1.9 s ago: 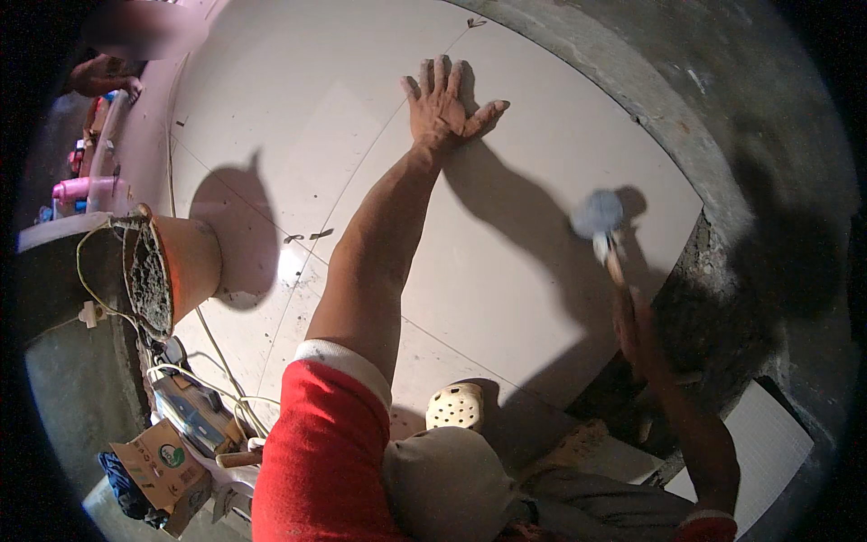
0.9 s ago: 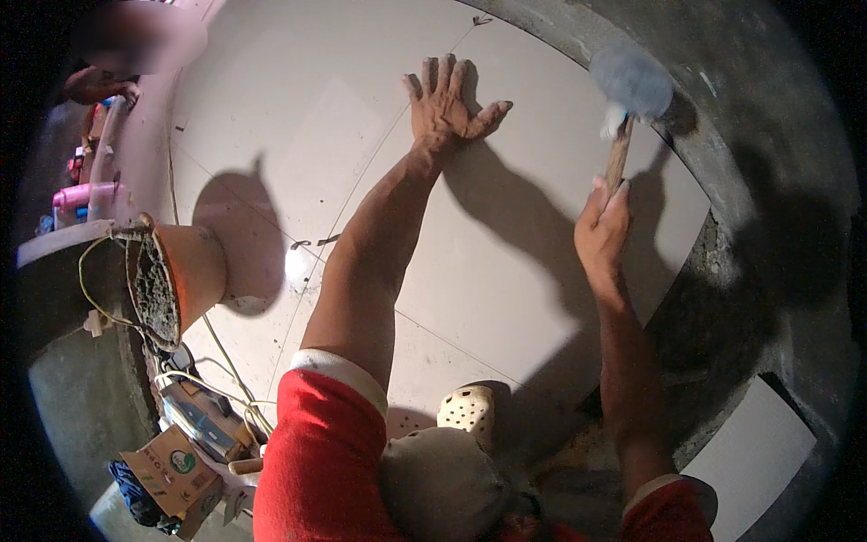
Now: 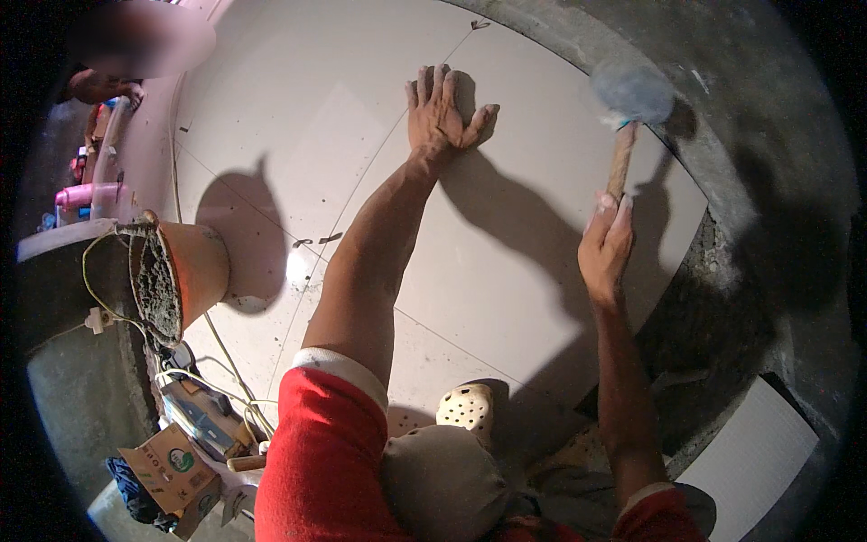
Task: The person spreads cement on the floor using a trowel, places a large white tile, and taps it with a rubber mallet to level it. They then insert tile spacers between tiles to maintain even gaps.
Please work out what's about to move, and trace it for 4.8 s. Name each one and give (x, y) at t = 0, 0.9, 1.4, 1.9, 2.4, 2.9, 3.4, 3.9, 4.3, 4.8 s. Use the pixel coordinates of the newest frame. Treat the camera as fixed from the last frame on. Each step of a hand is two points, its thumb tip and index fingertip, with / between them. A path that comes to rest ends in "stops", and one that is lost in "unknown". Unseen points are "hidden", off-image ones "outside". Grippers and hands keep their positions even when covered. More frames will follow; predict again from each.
rubber mallet with gray head and wooden handle: (626, 133) (595, 186) (596, 164) (607, 212) (607, 249) (624, 283) (630, 230) (658, 208) (667, 220) (673, 218)
left hand: (490, 109)/(452, 72) (487, 133)/(439, 91) (487, 133)/(433, 96) (463, 190)/(404, 150) (501, 351)/(501, 288) (489, 331)/(489, 277) (538, 272)/(538, 192) (545, 214)/(536, 137) (530, 132)/(489, 76) (522, 118)/(473, 67)
right hand: (601, 206)/(600, 204) (592, 247)/(595, 247) (592, 219)/(601, 215) (597, 271)/(608, 255) (609, 273)/(620, 254) (621, 299)/(622, 282) (630, 273)/(635, 271) (647, 259)/(649, 255) (661, 264)/(652, 268) (665, 261)/(659, 269)

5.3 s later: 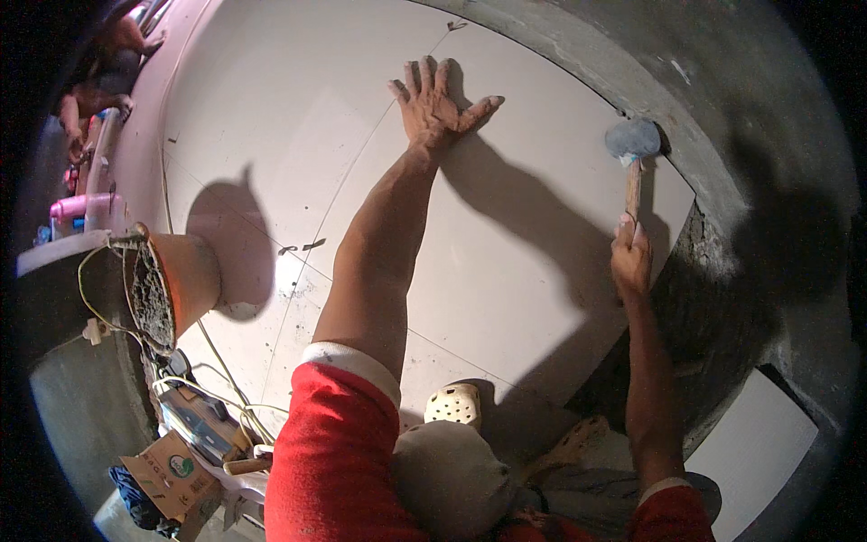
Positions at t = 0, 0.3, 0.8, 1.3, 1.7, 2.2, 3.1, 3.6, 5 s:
rubber mallet with gray head and wooden handle: (633, 171) (623, 175) (594, 152) (596, 160) (583, 183) (547, 202) (603, 236) hidden (592, 150)
left hand: (498, 108)/(445, 62) (493, 103)/(449, 59) (479, 99)/(437, 65) (411, 195)/(364, 171) (410, 193)/(358, 172) (427, 214)/(375, 184) (500, 321)/(468, 246) (500, 336)/(516, 297) (520, 284)/(498, 202)
right hand: (621, 223)/(620, 229) (616, 228)/(614, 231) (590, 206)/(598, 207) (592, 207)/(606, 205) (578, 238)/(572, 243) (565, 262)/(578, 253) (611, 264)/(625, 250) (633, 310)/(616, 283) (592, 211)/(595, 215)

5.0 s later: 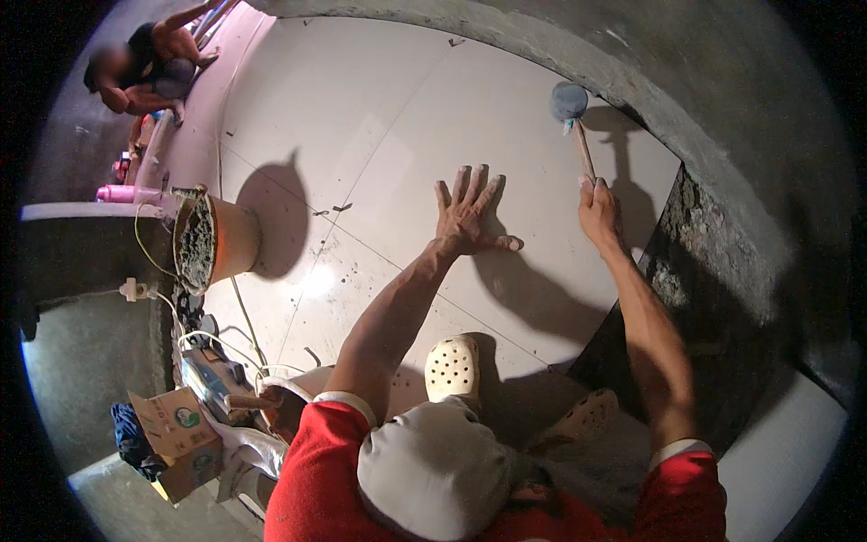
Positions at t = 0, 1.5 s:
left hand: (520, 248)/(496, 176) outside
right hand: (581, 180)/(589, 188) outside/(750, 497)

